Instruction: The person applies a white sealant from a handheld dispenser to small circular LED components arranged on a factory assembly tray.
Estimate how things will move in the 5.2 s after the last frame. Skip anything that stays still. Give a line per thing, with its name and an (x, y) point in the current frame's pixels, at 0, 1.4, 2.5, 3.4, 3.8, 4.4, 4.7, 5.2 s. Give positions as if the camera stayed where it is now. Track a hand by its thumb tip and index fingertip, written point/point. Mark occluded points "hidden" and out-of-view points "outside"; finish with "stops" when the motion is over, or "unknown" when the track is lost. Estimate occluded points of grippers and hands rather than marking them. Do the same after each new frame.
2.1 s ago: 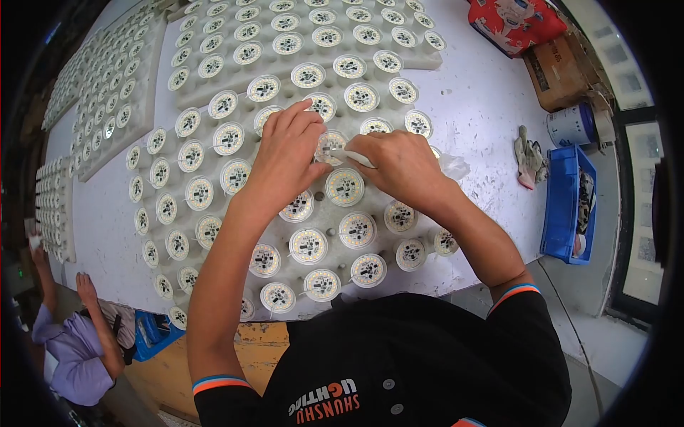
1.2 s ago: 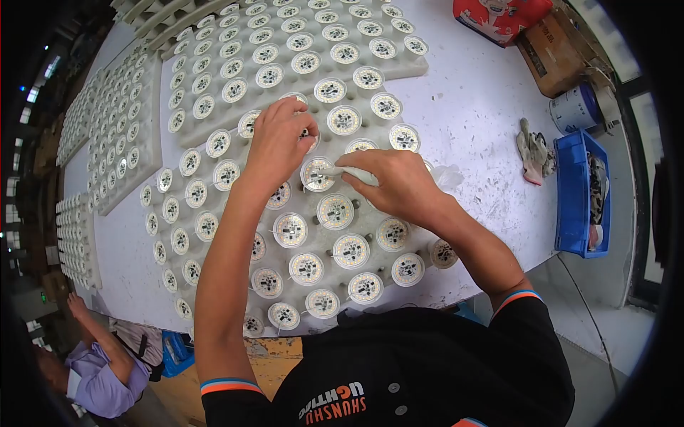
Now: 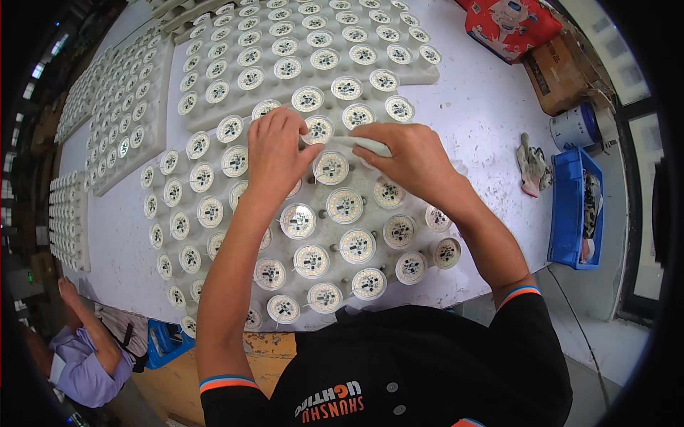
white sealant piping bag: (375, 146) (354, 137) (385, 133) (378, 109) (342, 105) stops
left hand: (313, 148)/(303, 131) (316, 151)/(308, 118) (310, 102)/(309, 94) (293, 117)/(310, 88) (302, 117)/(303, 90) stops
right hand: (358, 152)/(356, 134) (343, 140)/(342, 129) (366, 136)/(362, 121) (359, 112)/(360, 100) (328, 110)/(329, 96) stops

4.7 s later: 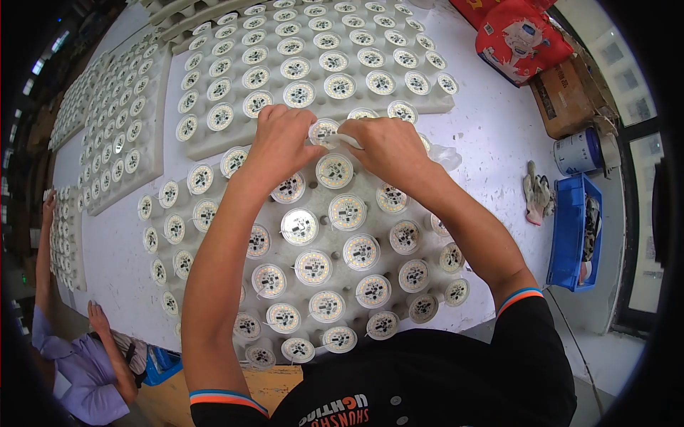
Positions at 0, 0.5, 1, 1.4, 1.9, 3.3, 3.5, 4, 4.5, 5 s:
white sealant piping bag: (354, 142) (358, 141) (532, 240) (511, 314) (497, 304) (475, 320) (464, 319) (457, 318) stops
left hand: (319, 152)/(311, 128) (316, 152)/(313, 125) (329, 254)/(326, 246) (400, 324)/(406, 319) (413, 315)/(419, 309) (412, 326)/(436, 297) (414, 322)/(426, 295) stops
right hand: (344, 148)/(345, 133) (347, 146)/(348, 133) (510, 243)/(510, 219) (494, 315)/(497, 299) (479, 306)/(483, 289) (460, 323)/(461, 308) (452, 321)/(453, 307) (449, 319)/(446, 307) stops

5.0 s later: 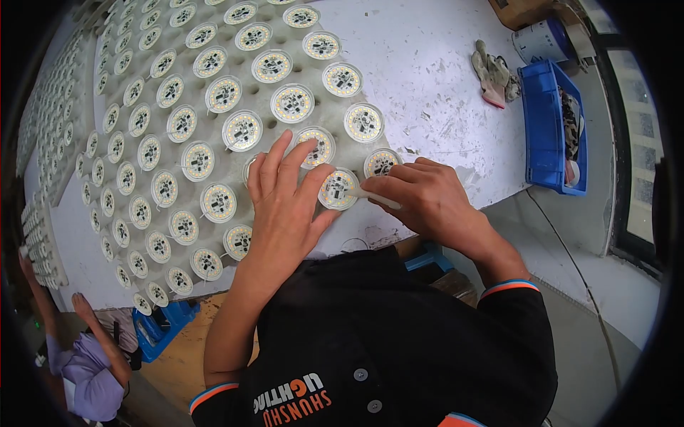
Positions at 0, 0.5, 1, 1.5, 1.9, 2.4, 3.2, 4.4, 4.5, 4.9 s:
white sealant piping bag: (387, 200) (403, 185) (402, 183) (402, 168) (378, 159) (367, 159) (361, 158) (387, 150) (388, 149) (390, 134)
left hand: (328, 212)/(330, 171) (291, 179)/(293, 151) (304, 160)/(312, 140) (288, 173)/(286, 168) (291, 169)/(301, 128) (309, 173)/(315, 124) unknown
right hand: (379, 202)/(368, 186) (384, 191)/(374, 168) (382, 188)/(371, 166) (384, 171)/(374, 147) (360, 165)/(353, 140) (361, 167)/(343, 141) (356, 165)/(345, 145) (368, 155)/(361, 135) (370, 154)/(362, 135) (370, 139)/(361, 117)

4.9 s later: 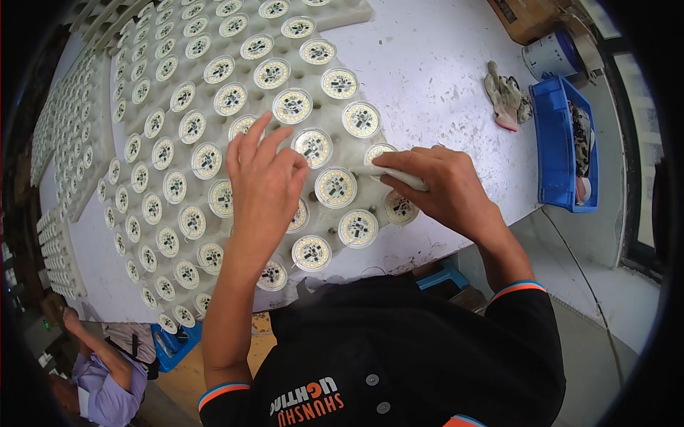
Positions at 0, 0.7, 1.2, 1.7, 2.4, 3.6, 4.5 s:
white sealant piping bag: (407, 178) (354, 153) (350, 153) (352, 152) (408, 116) (420, 122) (345, 105)
left hand: (298, 169)/(295, 164) (306, 170)/(301, 158) (305, 170)/(299, 160) (306, 171)/(301, 159) (259, 137)/(251, 122) (308, 114)/(270, 102) (294, 126)/(286, 83)
right hand: (389, 182)/(381, 162) (352, 157)/(345, 143) (350, 156)/(346, 145) (352, 155)/(352, 147) (378, 122)/(373, 97) (395, 128)/(391, 105) (333, 114)/(325, 95)

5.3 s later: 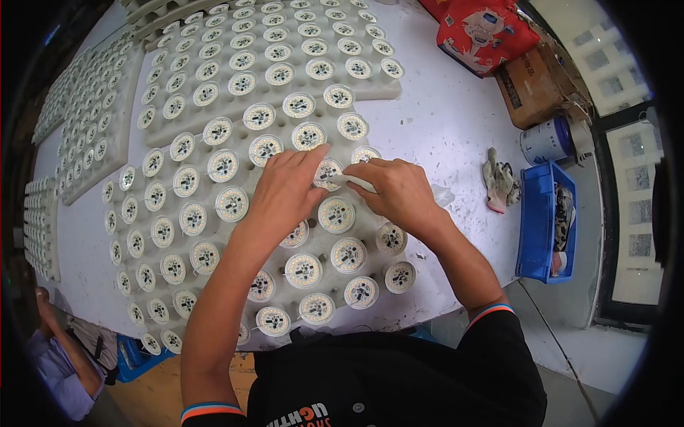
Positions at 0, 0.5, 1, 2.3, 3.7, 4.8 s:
white sealant piping bag: (363, 184) (362, 183) (387, 178) (414, 181) (347, 139) (341, 142)
left hand: (322, 194)/(327, 146) (323, 193)/(328, 146) (299, 150)/(298, 134) (315, 153)/(292, 126) (299, 156)/(298, 137) (300, 158)/(296, 143)
right hand: (350, 187)/(350, 174) (350, 187)/(353, 175) (367, 179)/(365, 165) (394, 183)/(392, 168) (335, 145)/(332, 129) (330, 146)/(331, 135)

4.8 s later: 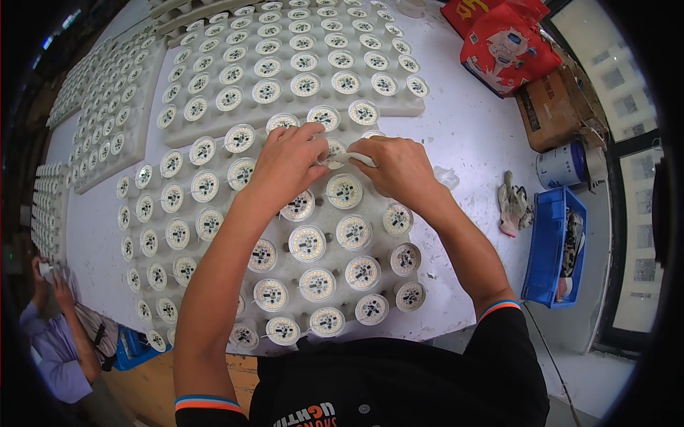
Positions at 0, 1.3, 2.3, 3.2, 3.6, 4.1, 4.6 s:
white sealant piping bag: (363, 160) (407, 153) (412, 135) (360, 126) (356, 125) (357, 126) (383, 115)
left hand: (322, 172)/(319, 158) (315, 124)/(313, 117) (320, 135)/(316, 107) (319, 137)/(328, 108) unknown
right hand: (352, 164)/(354, 152) (385, 154)/(385, 142) (388, 136)/(390, 120) (347, 130)/(347, 117) (344, 129)/(346, 119) (345, 129)/(349, 120) (368, 118)/(367, 105)

